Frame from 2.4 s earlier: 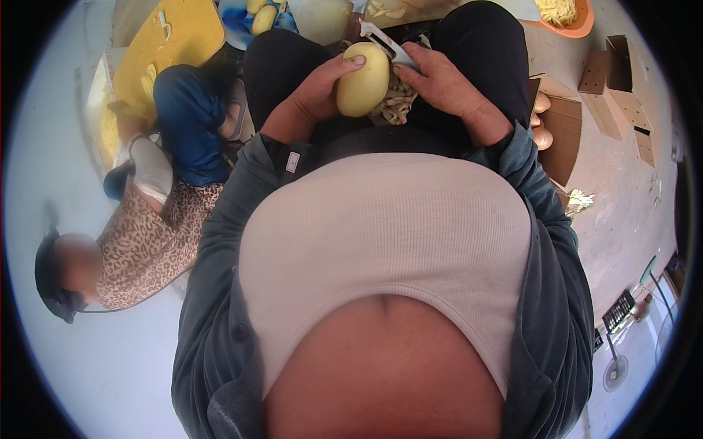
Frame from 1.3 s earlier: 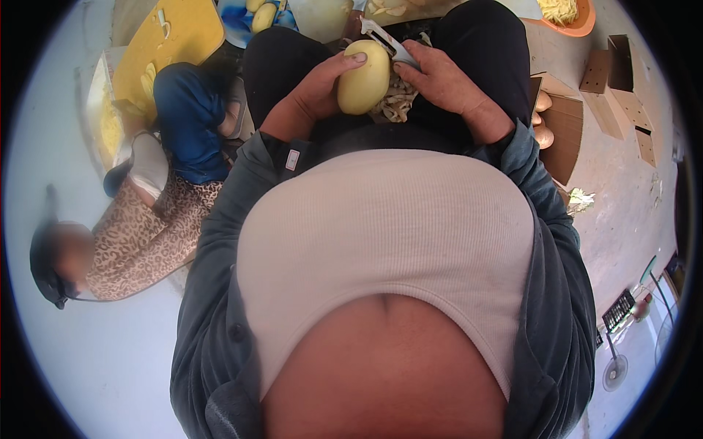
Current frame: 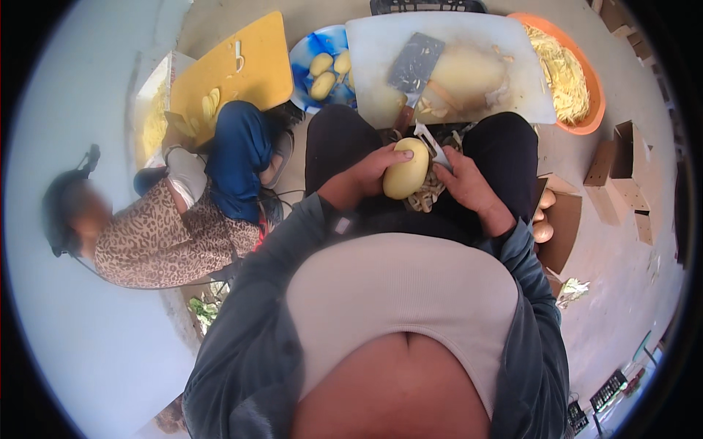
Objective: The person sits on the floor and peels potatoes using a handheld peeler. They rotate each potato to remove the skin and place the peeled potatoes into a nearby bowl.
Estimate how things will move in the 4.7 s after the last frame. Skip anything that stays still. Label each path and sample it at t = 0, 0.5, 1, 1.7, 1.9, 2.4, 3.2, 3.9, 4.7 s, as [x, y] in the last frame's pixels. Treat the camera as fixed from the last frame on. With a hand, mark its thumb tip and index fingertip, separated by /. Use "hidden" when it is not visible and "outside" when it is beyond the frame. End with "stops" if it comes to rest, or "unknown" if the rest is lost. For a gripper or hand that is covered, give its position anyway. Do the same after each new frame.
peeled yellow potato: [405, 168] [337, 99] [337, 89] stops
handheld peeler: [429, 143] [427, 141] [424, 132] [554, 151] [550, 202] [545, 213] [551, 229] [551, 225] hidden
left hand: [410, 152]/[424, 153] [313, 85]/[338, 79] [361, 109]/[376, 106] [374, 116]/[385, 107] [383, 118]/[391, 108] [384, 116]/[393, 107] [371, 108]/[379, 98] [388, 122]/[394, 111] [414, 126]/[416, 115]
right hand: [437, 168]/[439, 159] [433, 166]/[436, 157] [429, 157]/[433, 153] [547, 162]/[542, 159] [541, 203]/[541, 208] [538, 214]/[536, 216] [544, 224]/[542, 226] [542, 225]/[543, 231] [561, 232]/[547, 231]

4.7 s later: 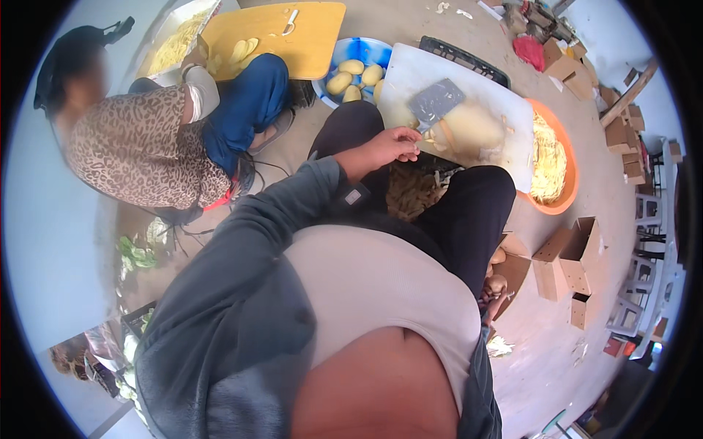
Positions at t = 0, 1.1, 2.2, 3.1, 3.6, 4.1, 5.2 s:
handheld peeler: hidden [413, 141] [419, 146] [401, 149] [383, 165] [427, 146] [420, 143]
brown-skinned potato: [497, 284] [395, 158] [394, 166] [385, 160] [386, 143] [397, 170] [395, 160]
left hand: [416, 147]/[419, 140] [397, 136]/[416, 145] [398, 144]/[411, 161] [387, 131]/[401, 146] [383, 122]/[403, 136] [404, 151]/[413, 154] [397, 135]/[412, 153]
right hand: [506, 286]/[493, 283] [400, 164]/[411, 138] [425, 163]/[423, 166] [406, 167]/[408, 161] [391, 182]/[393, 177] [405, 163]/[422, 155] [424, 160]/[423, 159]

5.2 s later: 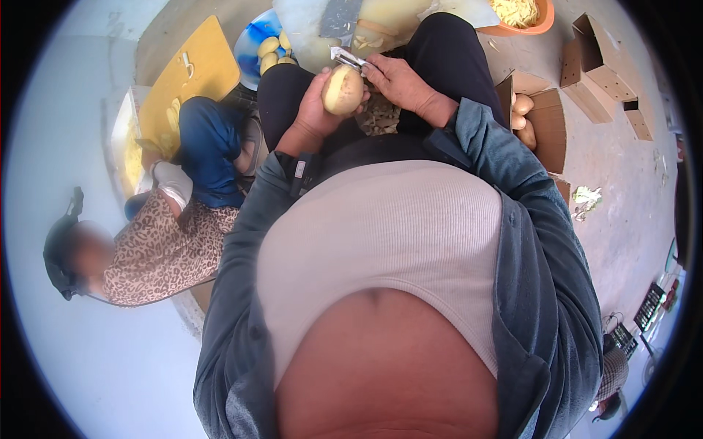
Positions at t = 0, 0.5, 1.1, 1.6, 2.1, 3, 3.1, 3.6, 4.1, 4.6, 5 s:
handheld peeler: [349, 58] [348, 60] [335, 92] [353, 55] [347, 67] [355, 58] [355, 58] [350, 65] [351, 60] [349, 60] [348, 65]
left hand: [324, 69]/[354, 72] [324, 72]/[353, 74] [311, 77]/[338, 71] [312, 72]/[338, 68] [324, 72]/[350, 73] [317, 71]/[343, 70] [318, 71]/[348, 70] stops
right hand: [364, 69]/[367, 69] [361, 73]/[367, 72] [352, 100]/[355, 93] [361, 74]/[362, 78] [361, 79]/[365, 77] [364, 75]/[365, 78] [365, 74]/[366, 75] [362, 81]/[364, 79] [364, 74]/[370, 72] [363, 75]/[370, 75] [360, 80]/[368, 78]

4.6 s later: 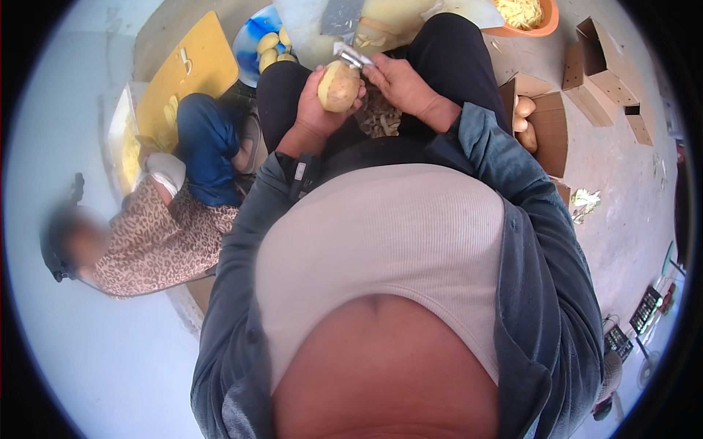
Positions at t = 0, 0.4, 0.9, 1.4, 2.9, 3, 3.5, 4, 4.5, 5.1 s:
handheld peeler: [351, 55] [350, 60] [347, 65] [325, 100] [332, 62] [330, 69] [338, 54] [351, 56] stops
brown-skinned potato: [338, 86] [336, 88] [336, 90] [323, 78] [328, 83] [328, 81] [329, 75] [338, 79] stops
left hand: [319, 67]/[351, 68] [317, 69]/[350, 70] [316, 71]/[346, 70] [301, 67]/[333, 61] [308, 62]/[333, 59] [306, 63]/[332, 60] [306, 60]/[330, 55] [328, 67]/[342, 61] [325, 65]/[344, 61] [319, 64]/[341, 57]
right hand: [365, 69]/[372, 71] [362, 75]/[370, 73] [359, 82]/[368, 80] [342, 108]/[345, 102] [347, 73]/[358, 73] [346, 79]/[357, 78] [350, 69]/[354, 76] [352, 84]/[360, 64] [361, 87]/[363, 71] [355, 87]/[360, 73]

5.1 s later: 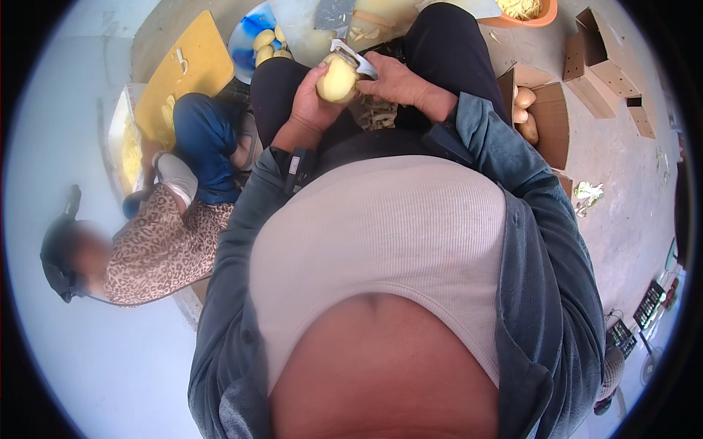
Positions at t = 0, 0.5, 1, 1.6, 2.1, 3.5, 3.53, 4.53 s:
handheld peeler: [353, 57] [341, 56] [330, 58] [331, 59] [336, 49] [328, 48] [328, 48] [297, 96]
brown-skinned potato: [337, 78] [326, 77] [317, 81] [316, 80] [315, 80] [312, 81] [312, 81] [298, 74]
left hand: [321, 64]/[343, 57] [306, 61]/[333, 54] [295, 64]/[324, 57] [294, 65]/[321, 59] [292, 64]/[324, 58] [288, 64]/[321, 60] [288, 64]/[321, 60] [274, 68]/[303, 57]
right hand: [358, 87]/[362, 71] [343, 87]/[349, 71] [337, 89]/[341, 69] [338, 90]/[341, 69] [336, 70]/[346, 58] [341, 66]/[348, 63] [340, 67]/[348, 63] [316, 105]/[320, 95]

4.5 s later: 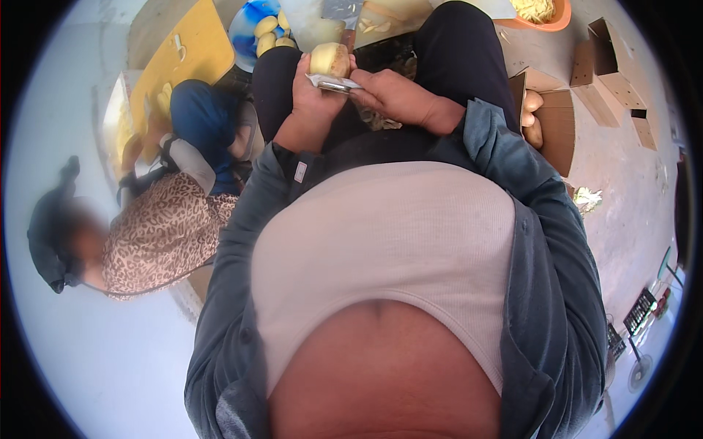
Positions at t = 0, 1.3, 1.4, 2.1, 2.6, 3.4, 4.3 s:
handheld peeler: [333, 83] [366, 41] [367, 39] [348, 59] [337, 83] [374, 37] [363, 39]
brown-skinned potato: [330, 63] [348, 72] [350, 72] [340, 74] [336, 65] [352, 69] [348, 68]
left hand: [305, 54]/[336, 46] [330, 51]/[360, 55] [330, 51]/[360, 55] [321, 54]/[345, 50] [314, 51]/[340, 49] [338, 53]/[357, 49] [328, 50]/[358, 50]
right hand: [352, 93]/[355, 84] [377, 57]/[382, 54] [377, 56]/[383, 53] [363, 76]/[372, 72] [357, 92]/[365, 83] [364, 71]/[378, 48] [375, 56]/[376, 53]

